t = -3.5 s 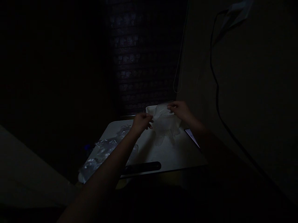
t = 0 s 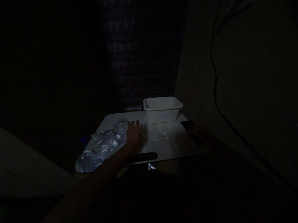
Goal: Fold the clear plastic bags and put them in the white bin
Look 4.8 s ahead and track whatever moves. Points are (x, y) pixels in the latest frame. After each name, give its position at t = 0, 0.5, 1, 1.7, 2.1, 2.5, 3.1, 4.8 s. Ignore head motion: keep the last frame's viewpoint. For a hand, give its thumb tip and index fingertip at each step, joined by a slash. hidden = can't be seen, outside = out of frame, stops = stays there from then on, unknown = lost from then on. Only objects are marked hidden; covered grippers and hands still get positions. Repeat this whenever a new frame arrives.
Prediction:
left hand: (139, 135)/(138, 122) (146, 137)/(144, 125) (154, 142)/(153, 139) (162, 148)/(157, 138) unknown

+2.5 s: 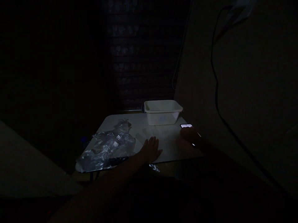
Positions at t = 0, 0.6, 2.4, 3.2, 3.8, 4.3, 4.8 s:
left hand: (162, 151)/(158, 140) (164, 153)/(159, 141) (177, 171)/(178, 156) (183, 161)/(181, 160) (190, 178)/(187, 176) (157, 139)/(155, 138) (143, 139)/(138, 137)
right hand: (183, 133)/(181, 135) (161, 147)/(160, 139) (169, 133)/(167, 129) unknown

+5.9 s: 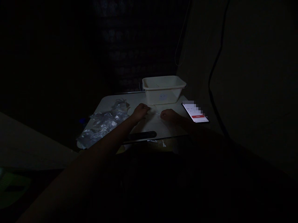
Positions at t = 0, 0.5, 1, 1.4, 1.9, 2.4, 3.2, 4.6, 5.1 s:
clear plastic glove-shaped bag: (155, 121) (156, 122) (155, 122) (155, 122) (156, 121) (156, 121) (159, 109) (155, 115) (155, 115)
left hand: (150, 109)/(148, 108) (146, 116)/(148, 116) (153, 127)/(150, 118) (152, 128)/(150, 118) (146, 150)/(156, 126) (154, 134)/(157, 134) (150, 108)/(150, 111) (143, 118)/(142, 116) (155, 117)/(152, 110)
right hand: (162, 117)/(161, 118) (164, 110)/(162, 112) (159, 113)/(157, 116) (159, 116)/(153, 115) (165, 115)/(159, 113) (166, 113)/(161, 111) (170, 113)/(167, 113) (168, 115)/(165, 110) (154, 115)/(153, 109)

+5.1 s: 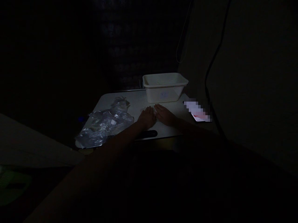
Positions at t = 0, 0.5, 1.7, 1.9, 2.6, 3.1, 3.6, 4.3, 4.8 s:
clear plastic glove-shaped bag: (156, 114) (156, 115) (156, 113) (158, 114) (161, 112) (152, 109) (153, 116) (154, 112) (157, 114)
left hand: (155, 116)/(153, 109) (156, 119)/(148, 111) (149, 114)/(144, 108) (152, 119)/(151, 115) (161, 115)/(159, 118) (144, 101)/(148, 106) (146, 111)/(146, 111) stops
right hand: (155, 113)/(153, 108) (159, 116)/(159, 110) (167, 110)/(167, 105) (169, 109)/(168, 105) (172, 103)/(168, 103) (165, 103)/(156, 105) unknown

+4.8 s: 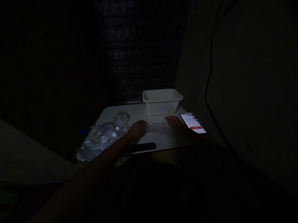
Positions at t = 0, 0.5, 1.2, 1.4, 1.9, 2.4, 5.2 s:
left hand: (144, 125)/(146, 124) (153, 134)/(152, 125) (153, 135)/(150, 126) (155, 134)/(150, 126) unknown
right hand: (168, 122)/(164, 119) (149, 129)/(148, 124) (152, 130)/(152, 124) (156, 129)/(156, 124) (163, 128)/(162, 123) (168, 121)/(166, 122) (159, 120)/(156, 121)

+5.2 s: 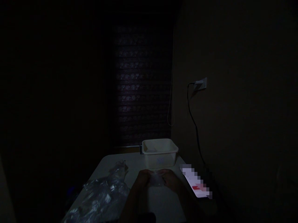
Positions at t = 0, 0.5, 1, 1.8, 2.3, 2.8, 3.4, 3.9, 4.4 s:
left hand: (152, 174)/(153, 178) (148, 176)/(150, 172) (157, 188)/(157, 177) unknown
right hand: (160, 176)/(157, 177) (163, 173)/(159, 170) (151, 181)/(150, 174) unknown

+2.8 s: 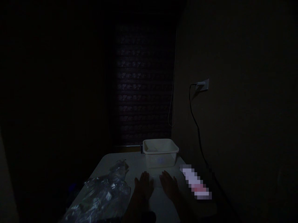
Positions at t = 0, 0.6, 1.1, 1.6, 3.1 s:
left hand: (151, 182)/(150, 176) (145, 172)/(145, 176) (147, 175)/(146, 178) (140, 172)/(140, 165) (154, 194)/(153, 190)
right hand: (162, 179)/(159, 176) (159, 173)/(157, 174) (160, 173)/(160, 175) (161, 175)/(159, 176) (166, 183)/(160, 179)

